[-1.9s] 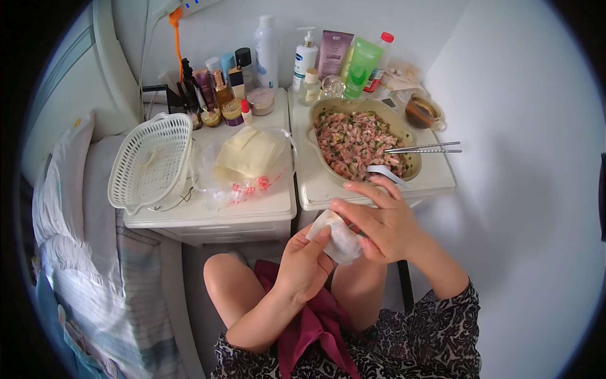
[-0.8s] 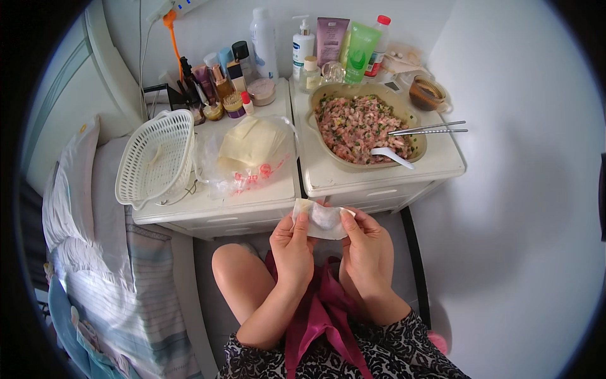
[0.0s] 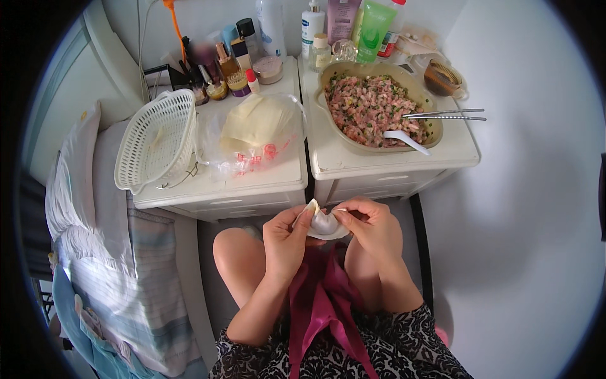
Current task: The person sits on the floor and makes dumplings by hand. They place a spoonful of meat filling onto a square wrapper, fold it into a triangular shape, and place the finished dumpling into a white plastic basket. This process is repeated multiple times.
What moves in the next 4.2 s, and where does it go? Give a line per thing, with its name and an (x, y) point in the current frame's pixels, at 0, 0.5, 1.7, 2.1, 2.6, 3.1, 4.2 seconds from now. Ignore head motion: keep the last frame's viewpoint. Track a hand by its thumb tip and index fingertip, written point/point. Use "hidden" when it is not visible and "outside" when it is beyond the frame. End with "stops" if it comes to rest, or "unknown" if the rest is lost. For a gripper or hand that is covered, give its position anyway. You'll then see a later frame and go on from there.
folded white dumpling: (325, 223) (325, 233) (325, 254) (316, 251) (299, 230) (299, 228) (277, 246)
left hand: (309, 211)/(316, 206) (314, 224)/(320, 220) (314, 247)/(319, 246) (310, 238)/(315, 240) (287, 224)/(286, 222) (288, 220)/(289, 218) (275, 234)/(283, 235)
right hand: (340, 214)/(339, 211) (334, 221)/(329, 216) (323, 241)/(325, 236) (317, 228)/(315, 223) (302, 248)/(299, 217) (297, 242)/(297, 219) (296, 257)/(286, 240)

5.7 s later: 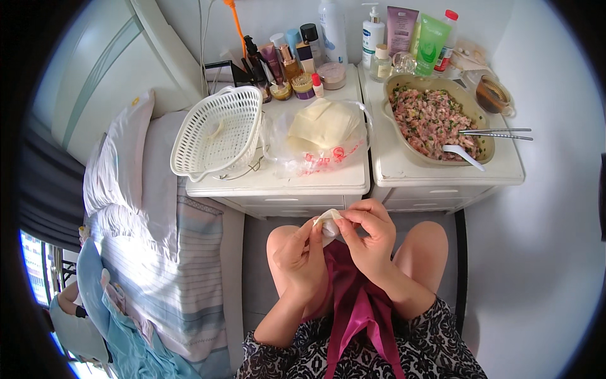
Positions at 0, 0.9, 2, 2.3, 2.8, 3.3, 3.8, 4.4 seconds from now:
folded white dumpling: (329, 226) (309, 229) (226, 124) stops
left hand: (317, 226)/(316, 223) (296, 220)/(302, 217) (212, 104)/(211, 100) (213, 123)/(213, 115) (296, 178)/(302, 170) (303, 164)/(303, 148) (306, 163)/(311, 151) (308, 164)/(314, 155)
right hand: (339, 221)/(341, 211) (332, 236)/(325, 213) (354, 238)/(348, 231) (356, 210)/(347, 205) (325, 118)/(326, 112) (313, 137)/(319, 128) (313, 130)/(319, 125) (318, 134)/(321, 132)

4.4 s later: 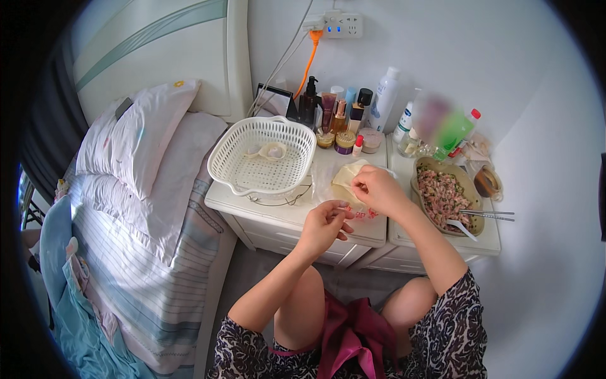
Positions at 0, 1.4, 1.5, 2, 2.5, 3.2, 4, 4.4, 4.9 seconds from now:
square dumpling wrapper: (348, 180) (367, 170) (367, 172) (369, 180) (360, 171) (363, 170) (357, 168) (378, 223) (378, 234)
left hand: (344, 213)/(348, 205) (359, 180)/(358, 177) (355, 167)/(355, 165) (344, 165)/(354, 166) (360, 174)/(359, 171) (371, 179)/(358, 168) (349, 153)/(365, 132) (370, 218)/(393, 201) (370, 236)/(391, 238)
right hand: (356, 189)/(358, 188) (372, 153)/(366, 146) (366, 154)/(361, 146) (360, 165)/(359, 160) (373, 166)/(374, 158) (381, 179)/(378, 171) (382, 164)/(385, 158) (386, 225)/(377, 209) (396, 241)/(396, 233)

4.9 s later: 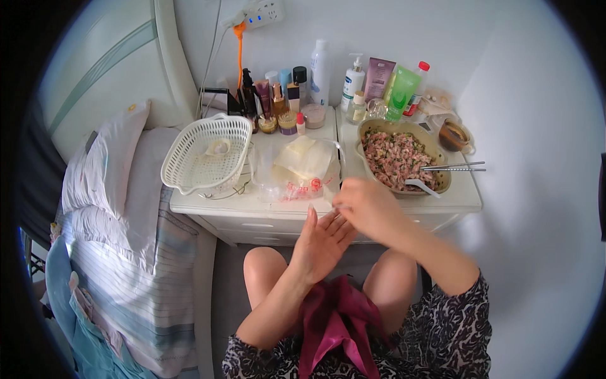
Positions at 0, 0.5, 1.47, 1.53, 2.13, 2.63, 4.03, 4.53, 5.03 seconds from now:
square dumpling wrapper: (323, 207) (360, 231) (387, 223) (390, 222) (389, 220) (387, 219) (379, 227) (364, 238) (356, 257)
white soup spoon: (420, 186) (420, 186) (402, 165) (401, 168) (407, 179) (408, 179) (407, 201) (419, 186) (419, 186)
left hand: (315, 210)/(343, 209) (350, 225)/(364, 215) (374, 199)/(395, 206) (375, 199)/(396, 205) (375, 196)/(399, 201) (371, 192)/(396, 198) (358, 196)/(390, 206) (338, 213)/(372, 216) (334, 232)/(367, 236)
right hand: (343, 211)/(341, 202) (424, 228)/(438, 212) (421, 179)/(422, 167) (419, 182)/(420, 170) (432, 182)/(432, 178) (441, 171)/(436, 173) (430, 217)/(435, 206) (388, 256)/(390, 244) (367, 270)/(367, 268)

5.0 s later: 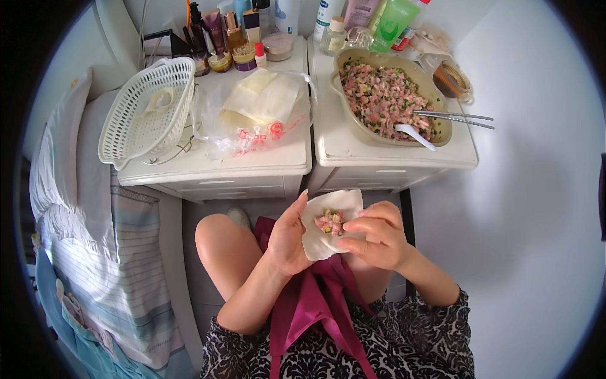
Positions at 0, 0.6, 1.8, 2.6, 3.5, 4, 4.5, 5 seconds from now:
square dumpling wrapper: (331, 225) (322, 222) (318, 208) (314, 174) (308, 157) (310, 146) (304, 153) (313, 158)
left hand: (303, 192)/(346, 196) (333, 246)/(341, 206) (308, 205)/(326, 189) (301, 171)/(302, 177) (292, 161)/(294, 164) (287, 152)/(305, 148) (268, 156)/(287, 145) (278, 166)/(279, 153)
right hand: (346, 241)/(346, 241) (340, 216)/(345, 210) (334, 201)/(328, 196) (321, 182)/(323, 178) (312, 158)/(310, 161) (327, 146)/(323, 152) (319, 152)/(314, 153) (331, 152)/(324, 154)

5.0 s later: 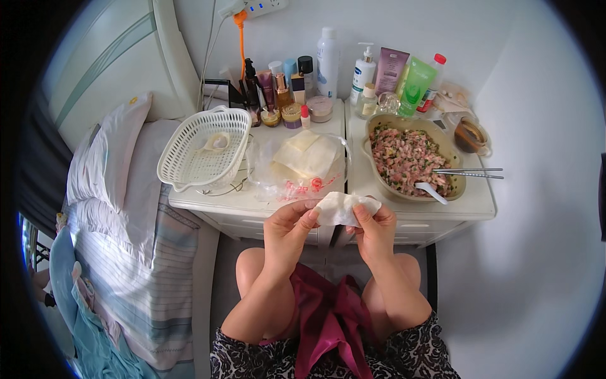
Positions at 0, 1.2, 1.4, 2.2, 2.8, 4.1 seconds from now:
square dumpling wrapper: (344, 208) (350, 209) (345, 210) (336, 213) (330, 217) (328, 227)
left hand: (315, 212)/(317, 202) (309, 212)/(311, 213) (314, 220)/(337, 225) (315, 211)/(330, 206) (321, 210)/(324, 208) (319, 221)/(321, 222)
right hand: (359, 205)/(353, 206) (362, 204)/(357, 203) (357, 205)/(353, 206) (345, 209)/(343, 212) (340, 212)/(337, 215) (339, 215)/(335, 215)

